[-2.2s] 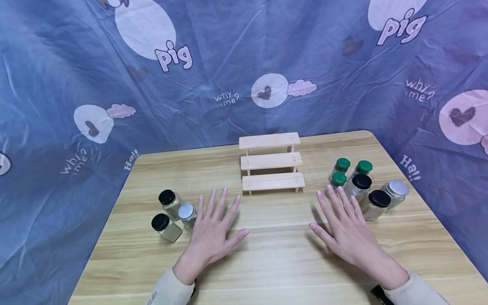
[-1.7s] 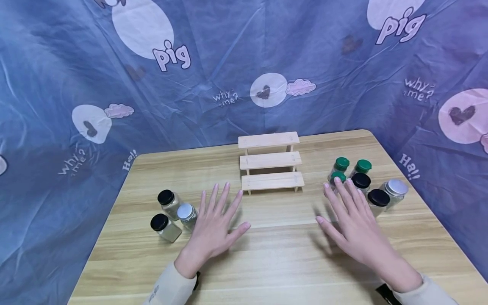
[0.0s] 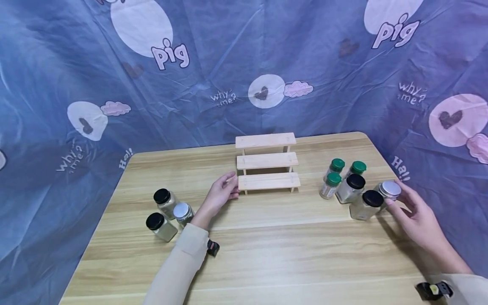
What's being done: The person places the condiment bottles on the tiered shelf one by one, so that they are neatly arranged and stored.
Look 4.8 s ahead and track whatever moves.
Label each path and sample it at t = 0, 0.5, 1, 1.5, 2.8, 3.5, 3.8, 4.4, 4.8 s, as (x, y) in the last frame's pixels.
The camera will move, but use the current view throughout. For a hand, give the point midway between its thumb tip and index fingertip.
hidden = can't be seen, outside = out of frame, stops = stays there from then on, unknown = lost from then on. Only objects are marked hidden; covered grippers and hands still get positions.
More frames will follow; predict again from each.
silver-lidded glass spice jar: (387, 194) (386, 194) (397, 178) (362, 144) (242, 131) stops
left hand: (240, 176) (243, 183) stops
right hand: (401, 194) (396, 198) (410, 178) (373, 142) (247, 124) (258, 124) (293, 134) (373, 176) (389, 193)

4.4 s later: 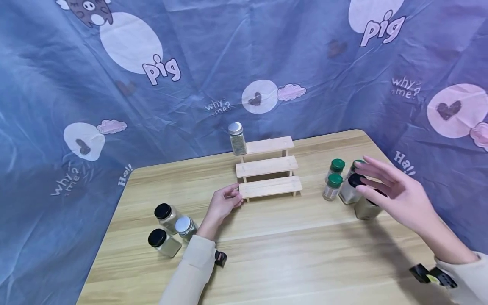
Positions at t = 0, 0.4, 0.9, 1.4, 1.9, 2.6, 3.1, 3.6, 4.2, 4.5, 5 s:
black-lidded jar of brown spice: (368, 206) (368, 206) (371, 204) (359, 210) (329, 189) (280, 134) (265, 134) stops
right hand: (370, 175) (388, 191) (381, 207) (371, 215) (340, 191) (286, 132) (270, 130) (268, 130) (287, 129) (315, 140) (363, 168)

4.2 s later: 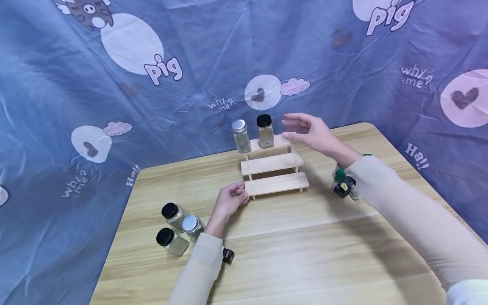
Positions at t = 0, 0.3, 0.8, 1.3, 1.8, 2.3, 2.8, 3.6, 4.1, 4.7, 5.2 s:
black-lidded jar of white seasoning: (362, 183) (362, 183) (362, 183) (362, 183) (364, 183) (359, 182) (366, 169) (323, 128) (295, 125) (289, 127) (289, 127)
right hand: (289, 124) (318, 135) (370, 163) (379, 179) (371, 186) (371, 184) (379, 173) (333, 127) (306, 120) (300, 122) (332, 123)

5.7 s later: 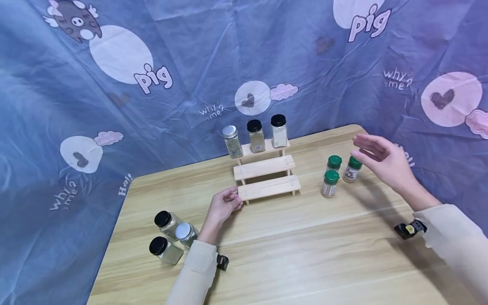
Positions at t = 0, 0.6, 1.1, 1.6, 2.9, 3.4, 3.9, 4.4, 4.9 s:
small green-capped spice bottle: (352, 169) (353, 168) (353, 164) (347, 139) (242, 159) (241, 162) stops
right hand: (362, 146) (360, 166) (361, 163) (353, 138) (244, 156) (243, 160) (253, 153) (300, 148) (342, 167)

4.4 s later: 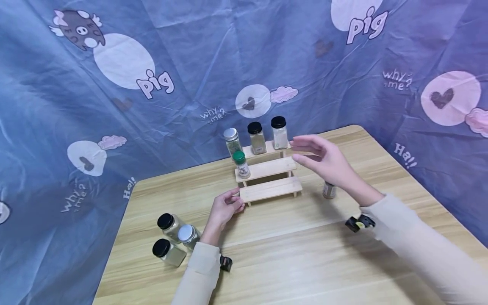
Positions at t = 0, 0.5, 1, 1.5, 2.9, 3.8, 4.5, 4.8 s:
small green-capped spice bottle: (329, 190) (329, 190) (331, 184) (326, 185) (263, 160) stops
right hand: (300, 149) (342, 167) (339, 181) (333, 184) (266, 159) (313, 141) (338, 168) (339, 171)

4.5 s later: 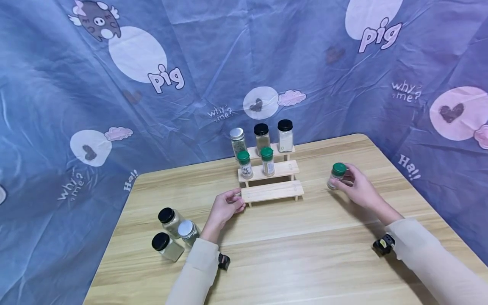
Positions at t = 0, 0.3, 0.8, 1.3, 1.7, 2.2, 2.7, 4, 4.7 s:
small green-capped spice bottle: (336, 176) (336, 175) (322, 171) (298, 157) (289, 157) stops
left hand: (247, 197) (247, 197) (247, 197) (247, 197) (246, 198) (247, 197) (247, 197) (208, 206) (156, 234)
right hand: (342, 174) (343, 177) (328, 173) (302, 158) (294, 157) (293, 157) (302, 162) (307, 186) (308, 187)

